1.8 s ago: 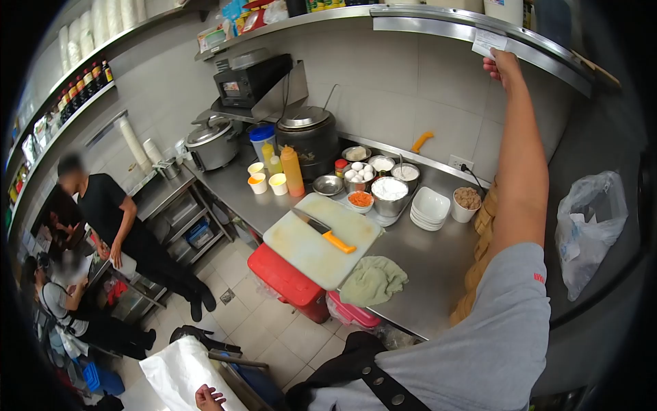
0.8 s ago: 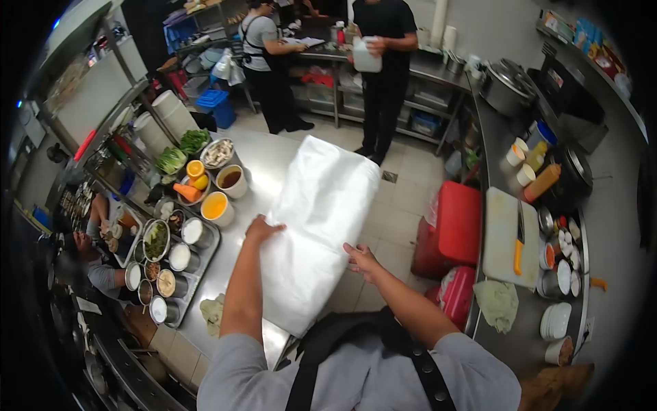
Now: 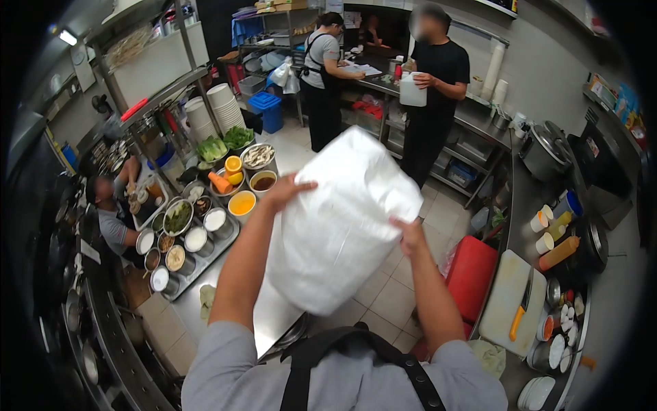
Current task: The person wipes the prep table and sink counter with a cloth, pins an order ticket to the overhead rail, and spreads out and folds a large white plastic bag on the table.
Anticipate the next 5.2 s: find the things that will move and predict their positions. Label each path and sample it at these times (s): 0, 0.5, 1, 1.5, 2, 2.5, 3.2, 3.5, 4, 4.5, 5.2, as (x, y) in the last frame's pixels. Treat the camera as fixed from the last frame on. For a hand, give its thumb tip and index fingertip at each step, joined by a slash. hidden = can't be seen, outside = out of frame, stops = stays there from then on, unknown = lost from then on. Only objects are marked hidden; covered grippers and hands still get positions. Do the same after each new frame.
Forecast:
large white plastic bag: (344, 219) (342, 240) (324, 269) (320, 270) (316, 269) (314, 269) (322, 262) (318, 261) (327, 262) (387, 207) (358, 243)
left hand: (317, 187)/(305, 179) (277, 230)/(283, 223) (279, 289)/(280, 272) (284, 260)/(284, 235) (300, 270)/(303, 255) (299, 289)/(309, 286) (285, 276)/(273, 271) (285, 266)/(281, 256) (294, 268)/(297, 256) (299, 259)/(296, 224) (281, 291)/(277, 275)
right hand: (389, 220)/(393, 204) (395, 228)/(386, 218) (367, 267)/(362, 258) (356, 222)/(355, 218) (315, 244)/(311, 246) (347, 244)/(339, 232) (379, 249)/(375, 249) (350, 290)/(349, 285) (379, 301)/(386, 289) (532, 129)/(529, 124) (470, 117)/(472, 115)

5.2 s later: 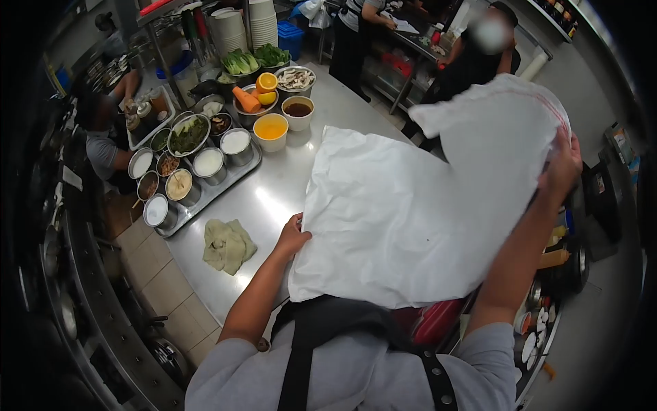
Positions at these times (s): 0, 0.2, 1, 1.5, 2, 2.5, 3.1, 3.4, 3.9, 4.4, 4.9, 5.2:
large white plastic bag: (431, 200) (385, 206) (361, 209) (351, 214) (360, 214) (392, 213) (462, 103) (369, 186) (355, 209) (345, 194) (347, 195) (342, 203)
left hand: (309, 235)/(304, 216) (312, 234)/(308, 218) (323, 204)/(307, 205) (311, 205)/(307, 203) (306, 204)/(303, 200) (314, 193)/(311, 184) (306, 139)/(297, 121) (274, 246)/(274, 234) (303, 283)/(297, 264) (282, 269)/(265, 259) (341, 168)/(322, 139) (328, 189)/(305, 165)
right hand: (560, 128)/(558, 125) (445, 175)/(453, 162) (301, 280)/(300, 260) (401, 233)/(408, 238) (415, 229)/(411, 227) (465, 215)/(457, 211) (535, 156)/(538, 146) (450, 194)/(451, 187) (434, 187)/(432, 185) (419, 182)/(426, 183) (415, 183)/(426, 173) (407, 211)/(405, 217)

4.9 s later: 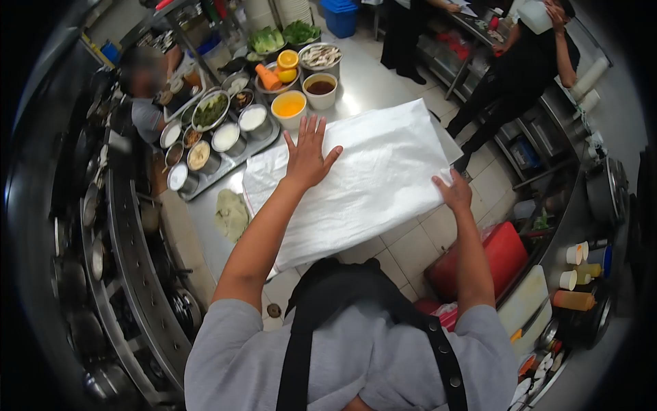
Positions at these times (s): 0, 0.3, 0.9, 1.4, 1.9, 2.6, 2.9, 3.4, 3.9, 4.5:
large white plastic bag: (349, 183) (350, 189) (398, 145) (375, 229) (343, 220) (335, 177) (338, 184) (344, 166) (333, 218) (331, 198)
left hand: (339, 154)/(320, 122) (337, 173)/(317, 145) (344, 126)/(340, 104) (303, 144)/(304, 122) (297, 239)/(308, 226) (288, 170)/(266, 161) (295, 164)/(300, 169) (277, 177)/(274, 151) (293, 242)/(299, 229) (337, 205)/(326, 158)
right hand: (435, 180)/(451, 170) (421, 210)/(422, 215) (439, 175)/(442, 157) (451, 201)/(445, 186) (396, 253)/(392, 239) (376, 188)/(404, 181) (376, 177)/(383, 178) (397, 169)/(401, 148) (382, 234)/(381, 214) (372, 201)/(386, 204)

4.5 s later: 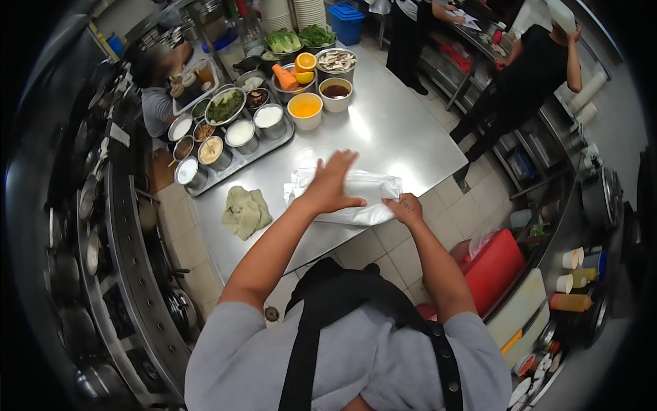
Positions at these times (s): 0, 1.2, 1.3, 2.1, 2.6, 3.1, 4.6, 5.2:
large white plastic bag: (347, 197) (342, 194) (340, 189) (329, 185) (351, 193) (361, 192) (363, 179) (360, 177)
left hand: (357, 203)/(347, 157) (328, 227)/(326, 203) (330, 213)/(322, 195) (320, 184)/(307, 182) (335, 228)/(337, 201) (339, 220)/(354, 192) (360, 200)/(356, 188) (354, 199)/(353, 183)
right hand: (384, 202)/(396, 206) (358, 208)/(362, 195) (354, 195)/(360, 190) (354, 191)/(377, 156) (366, 218)/(361, 196) (377, 214)/(368, 188) (367, 200)/(369, 180) (363, 189)/(364, 187)

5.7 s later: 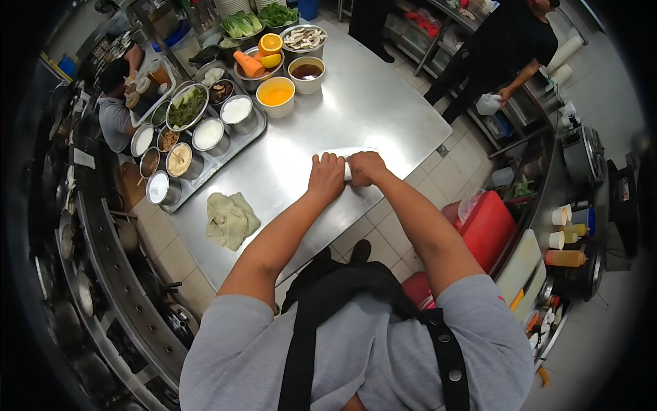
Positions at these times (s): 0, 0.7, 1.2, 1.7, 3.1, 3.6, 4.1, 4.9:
large white plastic bag: (346, 164) (347, 164) (349, 162) (351, 160) (424, 146) (486, 133) (506, 116) (496, 61)
left hand: (338, 177)/(337, 167) (343, 179)/(340, 166) (348, 154)/(344, 156) (346, 145)/(339, 153) (426, 135)/(411, 137) (485, 128)/(477, 134) (501, 113)/(498, 121) (491, 62)/(488, 66)
right hand: (357, 179)/(357, 172) (357, 175)/(355, 161) (357, 169)/(356, 161) (358, 150)/(361, 154) (429, 130)/(431, 136) (507, 128)/(509, 124) (508, 106)/(506, 105) (498, 54)/(497, 53)

